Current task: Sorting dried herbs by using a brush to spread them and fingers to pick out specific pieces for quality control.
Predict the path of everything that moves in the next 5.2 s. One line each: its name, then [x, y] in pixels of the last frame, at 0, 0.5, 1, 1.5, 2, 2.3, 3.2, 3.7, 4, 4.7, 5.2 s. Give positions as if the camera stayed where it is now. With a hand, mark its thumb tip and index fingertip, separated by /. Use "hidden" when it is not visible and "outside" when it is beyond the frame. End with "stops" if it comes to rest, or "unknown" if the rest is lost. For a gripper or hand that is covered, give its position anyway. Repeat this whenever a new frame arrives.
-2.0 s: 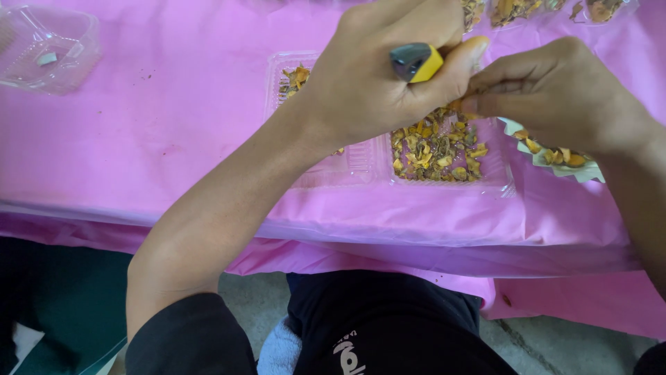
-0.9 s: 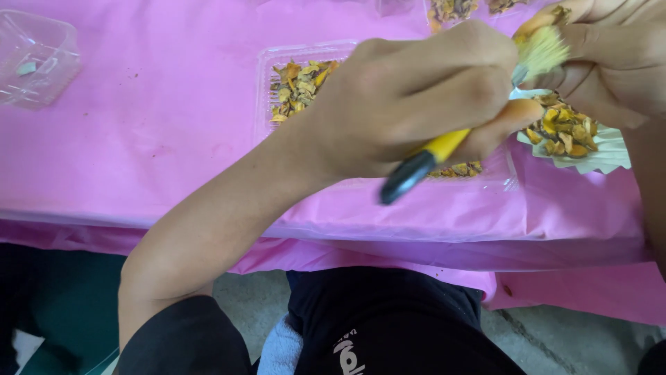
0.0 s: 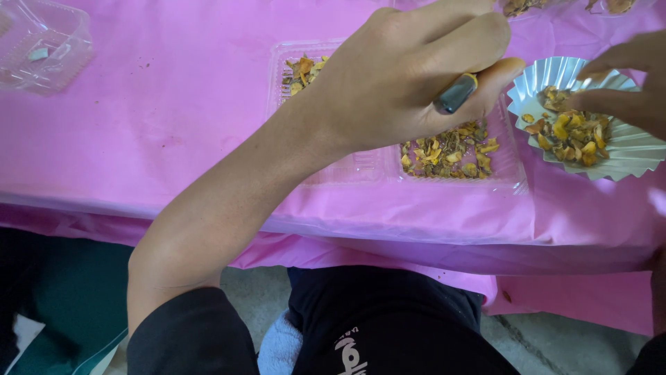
yellow-and-black handled brush: [464, 86] [465, 88] [451, 79] [459, 88] [441, 61] [444, 74] [434, 73] [434, 84] [459, 73] [462, 74] [467, 57]
left hand: [508, 54]/[471, 67] [503, 54]/[471, 65] [508, 43]/[455, 69] [518, 68]/[468, 89] [477, 40]/[442, 45] [467, 82]/[431, 78] [451, 78]/[425, 73] [449, 81]/[430, 81] [476, 71]/[485, 34] [492, 92]/[461, 63] [531, 74]/[453, 75]
right hand: [567, 98]/[578, 73] [462, 151]/[442, 145] [496, 102]/[499, 93] [508, 84]/[518, 75] [504, 99]/[497, 90] [483, 137]/[478, 109] [485, 131]/[481, 120] [484, 130]/[478, 118] [485, 130]/[483, 120] [478, 138]/[485, 130] [483, 135]/[488, 127]

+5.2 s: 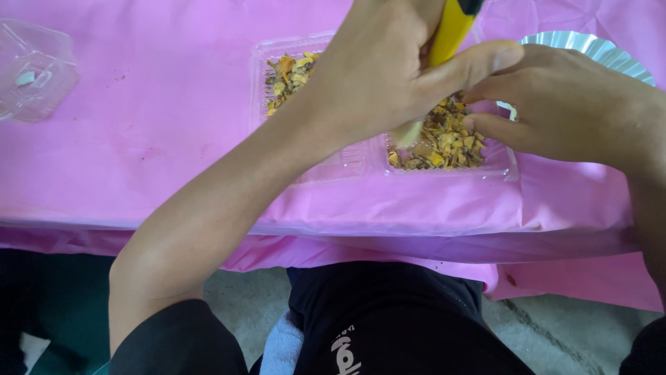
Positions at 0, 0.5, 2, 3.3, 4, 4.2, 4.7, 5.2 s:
yellow-and-black handled brush: [445, 44] [449, 49] [433, 47] [407, 70] [421, 72] [403, 54] [416, 48] [404, 24]
pinch of dried herb pieces: hidden hidden hidden [470, 100] [512, 11] [520, 10] [529, 9] hidden
left hand: [512, 57]/[433, 64] [514, 68]/[442, 79] [500, 52]/[411, 64] [474, 41]/[428, 75] [495, 44]/[444, 77] [477, 20]/[434, 64] [488, 16]/[431, 61] [472, 5]/[404, 67]
right hand: [473, 122]/[479, 114] [478, 118]/[482, 109] [466, 141]/[447, 127] [478, 92]/[472, 87] [507, 40]/[497, 19] [501, 39]/[490, 31] [514, 39]/[520, 17] [561, 79]/[588, 77]

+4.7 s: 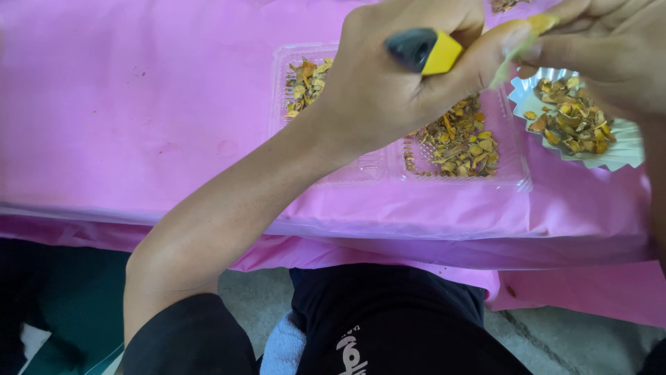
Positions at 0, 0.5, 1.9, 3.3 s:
yellow-and-black handled brush: [442, 53] [433, 30] [444, 52] [444, 47]
left hand: [513, 26]/[455, 66] [499, 15]/[429, 70] [488, 48]/[434, 64] [484, 36]/[436, 49]
right hand: [526, 51]/[532, 30] [569, 91]/[594, 90] [452, 154]/[430, 137] [471, 127]/[455, 126]

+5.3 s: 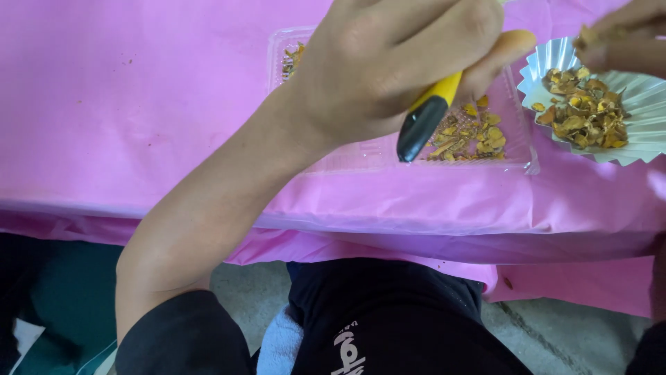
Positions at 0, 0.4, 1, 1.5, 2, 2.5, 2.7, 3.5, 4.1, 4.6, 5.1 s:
yellow-and-black handled brush: [443, 89] [458, 93] [472, 68] [471, 76] [461, 60] [474, 68] [466, 63] [446, 52] [424, 18] [477, 56] [464, 63]
pinch of dried herb pieces: hidden hidden hidden hidden hidden hidden [487, 138] [480, 142] [502, 51] [518, 38] [543, 31]
left hand: [509, 19]/[460, 64] [518, 22]/[462, 63] [501, 74]/[471, 72] [482, 84]/[473, 91] [467, 72]/[447, 77] [486, 79]/[449, 86] [483, 70]/[447, 80] [462, 59]/[430, 58] outside/[413, 48] [493, 46]/[471, 60] [502, 44]/[487, 56]

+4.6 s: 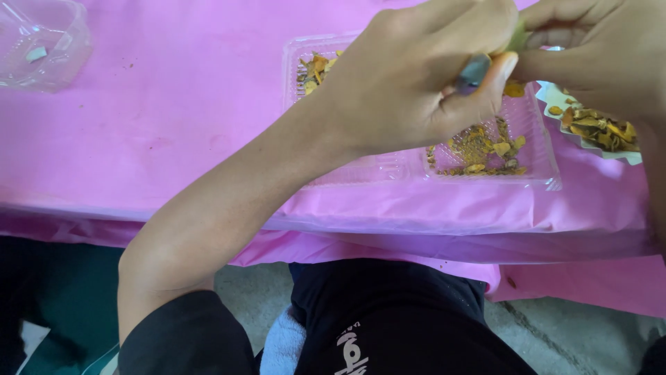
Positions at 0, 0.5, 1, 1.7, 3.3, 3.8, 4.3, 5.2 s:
yellow-and-black handled brush: [483, 65] [470, 71] [461, 65] [469, 60] [495, 78] [494, 82] [517, 63] [554, 70]
pinch of dried herb pieces: [518, 42] [542, 34] [561, 29] hidden hidden hidden hidden hidden
left hand: [499, 55]/[476, 68] [508, 54]/[492, 65] [490, 41]/[488, 59] [467, 61]/[462, 52] [491, 81]/[483, 80] [499, 95]/[465, 93] [513, 77]/[485, 75] [562, 85]/[540, 74]
right hand: [498, 65]/[497, 39] [499, 60]/[502, 35] [571, 31]/[554, 22] [537, 106]/[531, 60] [531, 118]/[522, 97] [528, 121]/[516, 99] [520, 126]/[520, 113] [521, 142]/[520, 108]

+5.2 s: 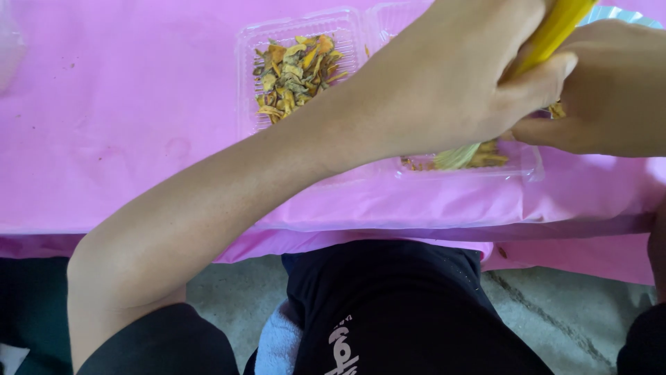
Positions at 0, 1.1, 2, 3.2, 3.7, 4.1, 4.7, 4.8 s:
yellow-and-black handled brush: [541, 47] [510, 45] [508, 45] [519, 0] [511, 23] [509, 93] [524, 24] [530, 38]
left hand: [551, 65]/[525, 52] [513, 61]/[491, 50] [505, 62]/[497, 42] [572, 14]/[544, 11] [540, 45]/[542, 14] [546, 110]/[537, 43] [507, 45]/[529, 5] [507, 59]/outside
right hand: [509, 125]/[508, 88] [476, 152]/[529, 118] [500, 122]/[524, 120] [505, 52]/[523, 66] [517, 17]/[502, 2] [556, 36]/outside [552, 41]/[569, 32] [532, 73]/[527, 65]

